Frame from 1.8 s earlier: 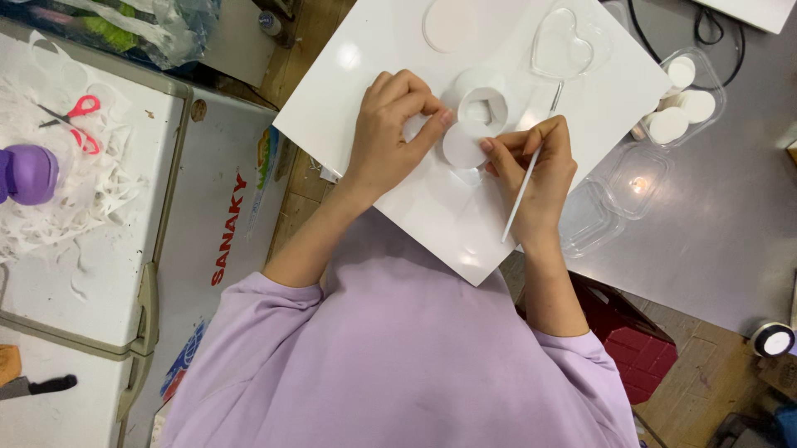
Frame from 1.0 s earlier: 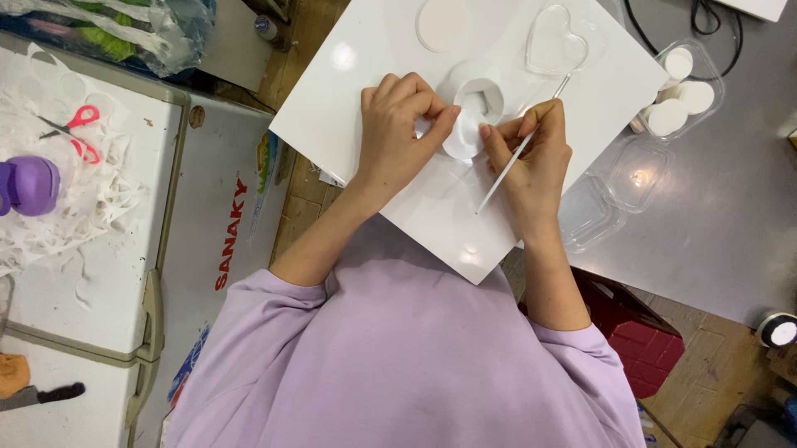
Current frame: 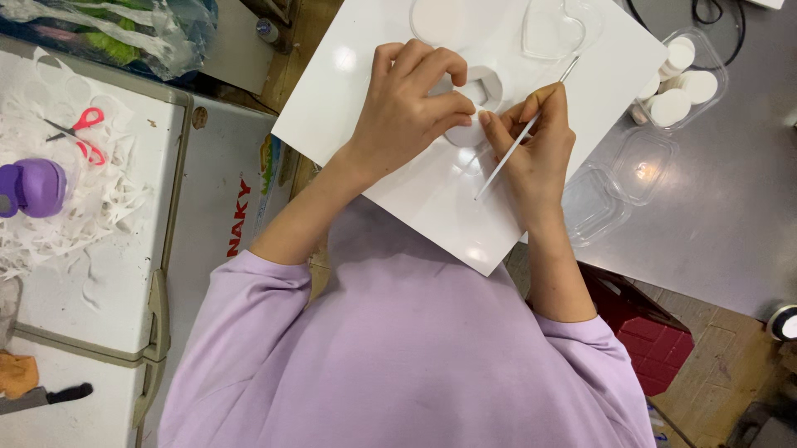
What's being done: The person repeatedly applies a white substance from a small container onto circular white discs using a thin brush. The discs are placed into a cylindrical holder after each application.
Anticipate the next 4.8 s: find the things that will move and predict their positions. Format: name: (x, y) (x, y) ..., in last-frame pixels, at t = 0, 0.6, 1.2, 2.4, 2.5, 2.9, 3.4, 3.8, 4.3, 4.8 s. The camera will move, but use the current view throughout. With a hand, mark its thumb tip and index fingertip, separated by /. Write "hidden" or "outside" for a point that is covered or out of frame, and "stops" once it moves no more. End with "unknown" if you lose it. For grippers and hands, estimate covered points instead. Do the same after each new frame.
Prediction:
thin white paintbrush: (527, 128) (527, 119) (667, 82) (583, 160) (573, 168) (572, 148) (586, 142) (627, 155) (605, 136) (584, 137)
left hand: (470, 120)/(459, 113) (475, 127)/(464, 113) (474, 118)/(457, 106) (469, 123)/(468, 108) (472, 125)/(471, 103) (477, 136)/(473, 104) (476, 135)/(473, 107) (443, 124)/(454, 116) (445, 52)/outside (478, 101)/(478, 18)
right hand: (485, 111)/(527, 118) (483, 115)/(514, 129) (649, 45)/(611, 14) (554, 128)/(543, 127) (535, 144)/(522, 139) (540, 129)/(517, 127) (541, 118)/(524, 126) (603, 130)/(573, 121) (596, 115)/(573, 99) (564, 116)/(574, 117)

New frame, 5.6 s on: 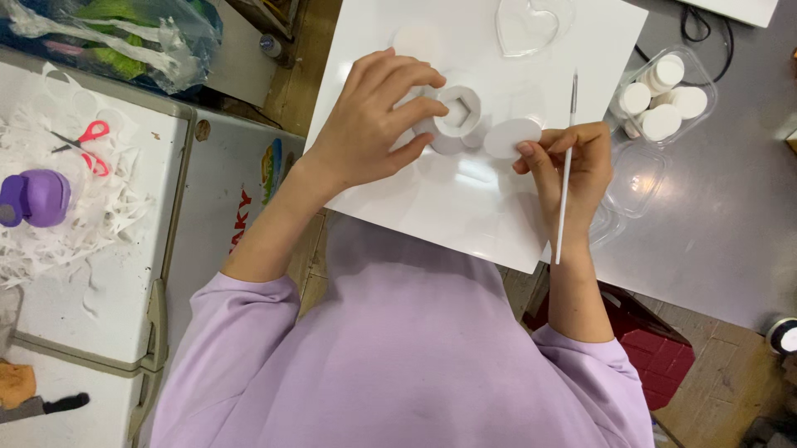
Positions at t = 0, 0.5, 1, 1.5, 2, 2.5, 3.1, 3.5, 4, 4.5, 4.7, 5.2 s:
thin white paintbrush: (567, 167) (525, 161) (517, 152) (514, 154) (511, 147) (492, 145) (660, 79) (613, 0) (575, 188) (560, 188) (579, 161) (558, 125)
white paper disc: (512, 138) (457, 153) (455, 146) (455, 144) (453, 142) (452, 141) (455, 137) (459, 136) hidden hidden hidden hidden
left hand: (427, 136)/(436, 115) (444, 141)/(429, 151) (440, 134)/(427, 147) (438, 129)/(425, 145) (442, 132)/(429, 129) (458, 140)/(445, 130) (460, 129)/(441, 135) (463, 131)/(448, 133) (464, 146)/(448, 139) stops
right hand: (525, 141)/(559, 147) (475, 141)/(514, 139) (477, 125)/(512, 129) (476, 123)/(510, 131) (471, 123)/(510, 127) (465, 134)/(486, 142) (595, 39)/(585, 10) outside (529, 152)/(536, 150) (515, 149)/(518, 152) (523, 138)/(537, 134) (494, 125)/(503, 128)

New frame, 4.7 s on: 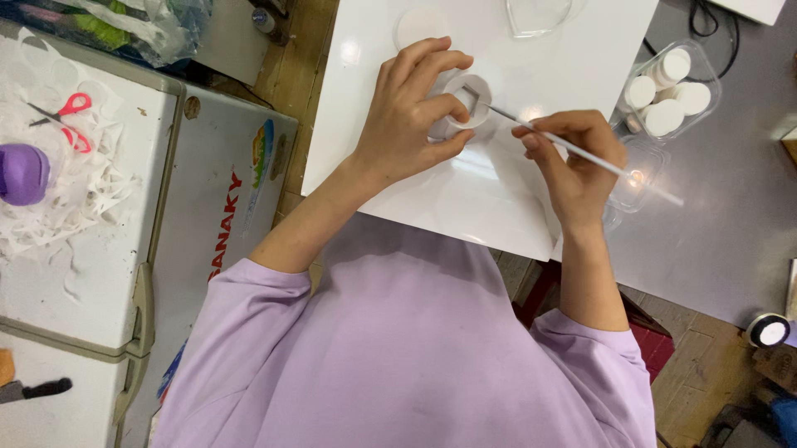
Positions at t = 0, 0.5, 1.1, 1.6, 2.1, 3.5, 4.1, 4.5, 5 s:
thin white paintbrush: (585, 154) (565, 117) (571, 114) (620, 117) (602, 132) (605, 148) stops
white paper flower on a ring holder: (466, 103) (466, 101) (466, 102) (467, 105) (469, 105) (467, 106) (475, 106) (493, 113) (479, 112)
right hand: (529, 129)/(544, 125) (500, 115)/(509, 118) (503, 112)/(510, 118) (549, 94)/(554, 97) (568, 92)/(563, 82) (581, 108)/(577, 106) stops

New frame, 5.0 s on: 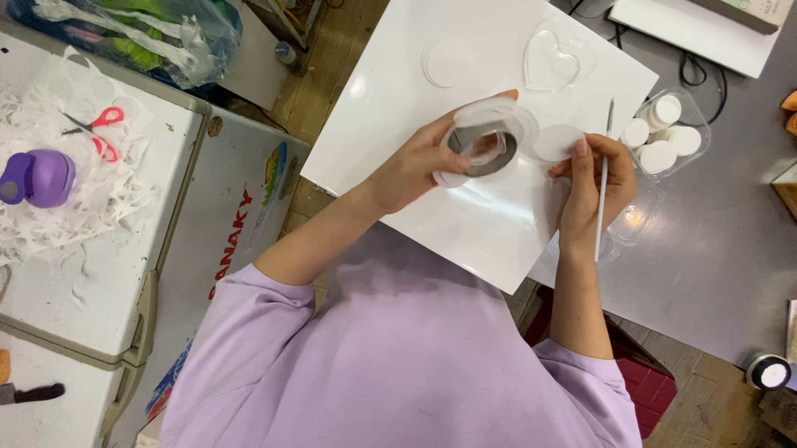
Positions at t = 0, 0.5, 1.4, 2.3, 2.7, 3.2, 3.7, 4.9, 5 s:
thin white paintbrush: (604, 179) (598, 181) (539, 191) (557, 220) (559, 216) (537, 185) (534, 180) stops
white paper flower on a ring holder: (484, 142) (460, 145) (474, 128) (479, 136) (479, 132) stops
white paper disc: (558, 143) (545, 149) (474, 173) (494, 188) (496, 187) (469, 159) stops
left hand: (461, 164)/(496, 109) (448, 194)/(486, 112) (453, 160)/(447, 158) (459, 155)/(460, 146) (461, 153)/(458, 142) (458, 143)/(443, 153) (460, 146)/(443, 158) stops
right hand: (581, 141)/(579, 140) (569, 148)/(567, 139) (497, 168)/(505, 163) (522, 189)/(524, 181) (520, 186)/(529, 180) (494, 151)/(525, 156) (496, 148)/(526, 153) (493, 147)/(520, 157) (493, 147)/(520, 157)

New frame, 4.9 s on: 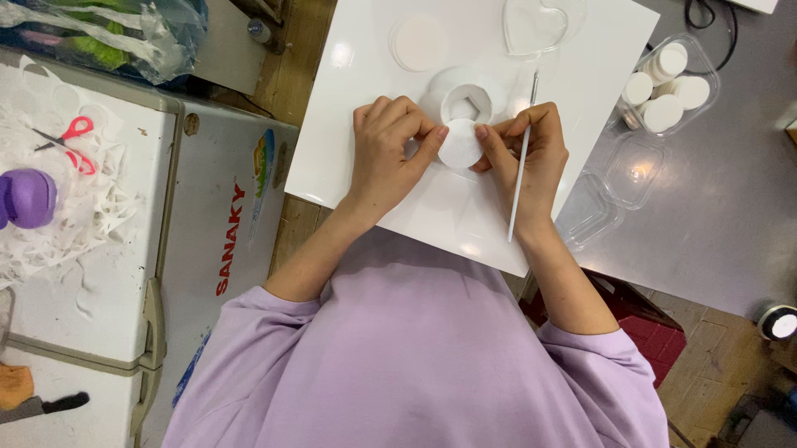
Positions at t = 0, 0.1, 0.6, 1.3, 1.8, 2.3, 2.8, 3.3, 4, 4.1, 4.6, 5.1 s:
thin white paintbrush: (523, 156) (522, 155) (520, 153) (520, 151) (510, 151) (514, 141) (518, 137) outside (553, 161) (551, 166) (565, 184) (546, 204)
left hand: (447, 131)/(431, 143) (446, 130)/(431, 143) (446, 131)/(429, 145) (455, 133)/(443, 132) (466, 134)/(451, 131) (465, 133)/(448, 125) (450, 123)/(441, 118) (466, 125)/(451, 125) (423, 80)/(422, 59) (417, 71)/(405, 6) (414, 73)/(415, 7) (462, 155)/(476, 89)
right hand: (483, 122)/(513, 131) (482, 123)/(512, 131) (479, 124)/(509, 128) (475, 123)/(507, 127) (484, 132)/(495, 144) (476, 126)/(500, 139) (484, 116)/(510, 131) outside (529, 137)/(532, 120) (527, 144)/(526, 127) (543, 154)/(536, 145) (526, 172)/(495, 154)

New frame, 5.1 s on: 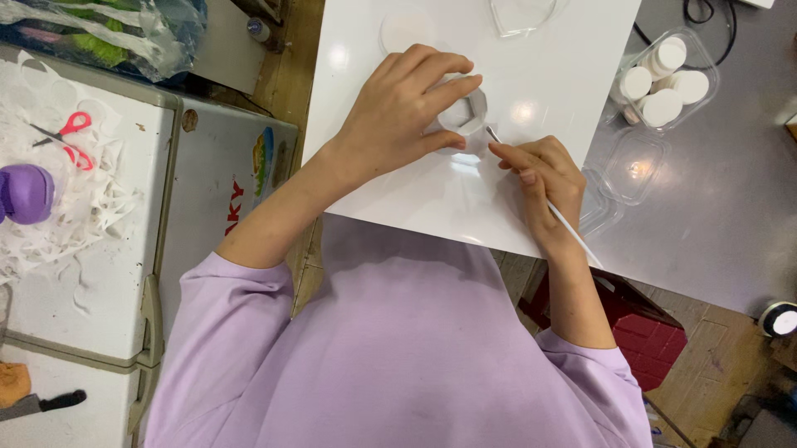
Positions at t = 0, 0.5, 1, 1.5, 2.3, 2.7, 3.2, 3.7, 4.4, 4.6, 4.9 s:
thin white paintbrush: (544, 197) (565, 186) (553, 181) (573, 180) (548, 162) (536, 143) (524, 140) (524, 141) (499, 139) (498, 142) (510, 132)
white paper disc: hidden hidden hidden (443, 65) (478, 139) (472, 139) (464, 141) (464, 143) (458, 141) stops
left hand: (460, 149)/(473, 82) (446, 131)/(484, 67) (418, 38)/outside (432, 51)/(424, 36) (456, 118)/(434, 113) (460, 129)/(443, 137) (455, 126)/(440, 137) (456, 126)/(440, 129) (462, 136)/(448, 127) (463, 130)/(447, 124) (453, 135)/(455, 124)
right hand: (523, 164)/(493, 148) (551, 158)/(517, 133) (526, 147)/(528, 122) (539, 148)/(539, 135) (505, 135)/(520, 134) (492, 119)/(529, 121) (485, 117)/(518, 123) (480, 122)/(519, 124) (476, 138)/(492, 140) (475, 135)/(494, 142) (476, 131)/(493, 126)

